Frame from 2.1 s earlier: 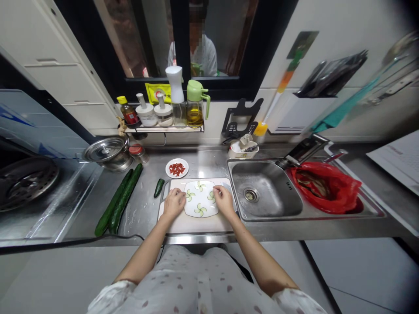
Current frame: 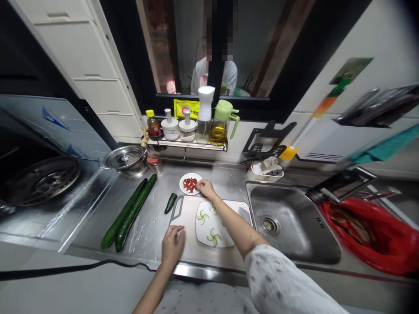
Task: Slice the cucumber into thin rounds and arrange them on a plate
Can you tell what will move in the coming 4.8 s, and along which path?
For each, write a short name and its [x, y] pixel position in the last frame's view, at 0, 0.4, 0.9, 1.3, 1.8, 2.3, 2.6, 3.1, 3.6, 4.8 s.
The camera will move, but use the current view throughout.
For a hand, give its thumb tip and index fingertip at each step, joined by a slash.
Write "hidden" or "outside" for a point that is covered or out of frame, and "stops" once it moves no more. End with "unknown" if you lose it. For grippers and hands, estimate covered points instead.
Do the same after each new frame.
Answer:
small red garnish piece: [197, 184] [204, 188] [217, 207] [215, 208] [214, 208] [214, 208] [214, 208] [214, 209] hidden hidden
left hand: [183, 231]/[184, 228] [190, 227]/[191, 224] [207, 207]/[207, 205] [211, 206]/[209, 205] [213, 207]/[212, 205] [213, 207]/[211, 205] [213, 207]/[211, 205] [212, 208]/[211, 206] [207, 220]/[206, 218] [194, 225]/[195, 224]
right hand: [196, 185]/[196, 186] [205, 189]/[206, 190] [219, 209]/[217, 209] [218, 210]/[216, 211] [218, 211]/[216, 211] [218, 209]/[216, 209] [218, 208]/[216, 209] [218, 209]/[216, 209] [214, 206]/[212, 206] unknown

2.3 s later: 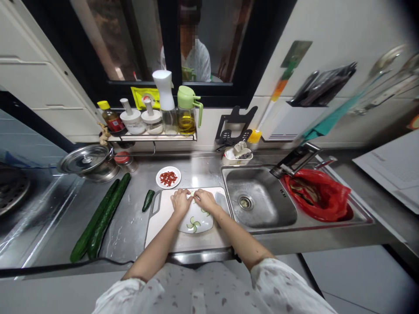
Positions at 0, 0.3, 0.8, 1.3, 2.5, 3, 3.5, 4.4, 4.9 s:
small red garnish piece: hidden hidden hidden hidden hidden hidden [177, 173] [213, 204] [207, 209]
left hand: [191, 196]/[190, 194] [191, 195]/[190, 194] [190, 196]/[189, 195] [185, 209]/[184, 207] [172, 216]/[173, 215] [168, 216]/[169, 214] [176, 214]/[177, 213] [193, 212]/[192, 210] [201, 208]/[199, 207]

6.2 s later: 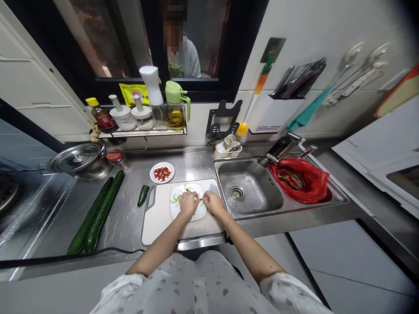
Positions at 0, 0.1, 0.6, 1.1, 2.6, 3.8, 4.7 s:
left hand: [198, 198]/[197, 198] [198, 198]/[197, 198] [198, 197]/[196, 198] [198, 198]/[197, 198] [169, 215]/[169, 214] [161, 216]/[162, 216] [166, 201]/[167, 201]
right hand: [204, 198]/[203, 198] [204, 198]/[203, 198] [203, 198]/[203, 198] [202, 198]/[202, 198] [186, 182]/[186, 183] unknown

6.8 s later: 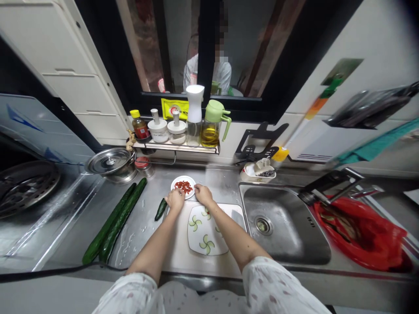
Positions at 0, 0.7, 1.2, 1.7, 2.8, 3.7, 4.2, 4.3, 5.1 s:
small red garnish piece: [194, 188] [205, 200] [209, 204] [208, 205] [206, 232] [205, 244] stops
left hand: [182, 191]/[183, 193] [183, 195]/[183, 196] [182, 192]/[182, 193] [187, 188]/[186, 189] [195, 235]/[194, 234] [203, 246]/[203, 244] stops
right hand: [196, 189]/[194, 186] [207, 203]/[204, 201] [211, 208]/[208, 205] [210, 209]/[207, 206] [209, 234]/[207, 234] [207, 245]/[207, 247] stops

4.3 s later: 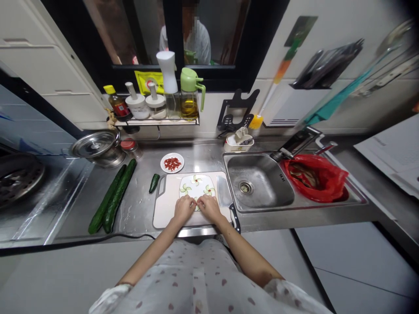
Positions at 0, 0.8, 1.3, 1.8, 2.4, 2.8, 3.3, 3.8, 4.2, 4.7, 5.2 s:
small red garnish piece: hidden hidden hidden hidden hidden hidden hidden [180, 161] [185, 166] [189, 185] [187, 188]
left hand: [194, 203]/[195, 204] [195, 202]/[194, 203] [193, 201]/[194, 201] [188, 199]/[189, 197] [184, 198]/[185, 196] [179, 198]/[181, 197] [175, 199]/[176, 198] [179, 197]/[181, 196] [180, 189]/[181, 190] stops
right hand: [199, 202]/[199, 204] [199, 202]/[199, 203] [201, 200]/[201, 201] [205, 190]/[204, 191] [181, 166]/[180, 167] [174, 165]/[172, 164] [175, 163]/[174, 163] [179, 159]/[179, 160] [185, 166]/[186, 167] [191, 185]/[190, 185] [189, 187]/[188, 188]

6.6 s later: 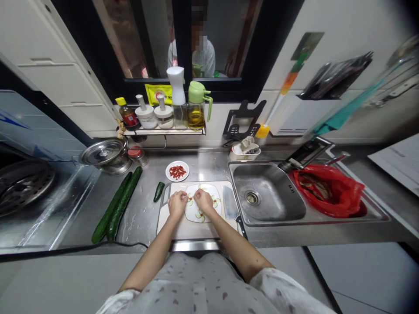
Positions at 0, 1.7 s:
left hand: [187, 196]/[187, 195] [182, 210]/[181, 206]
right hand: [196, 196]/[195, 195] [222, 207]/[222, 208]

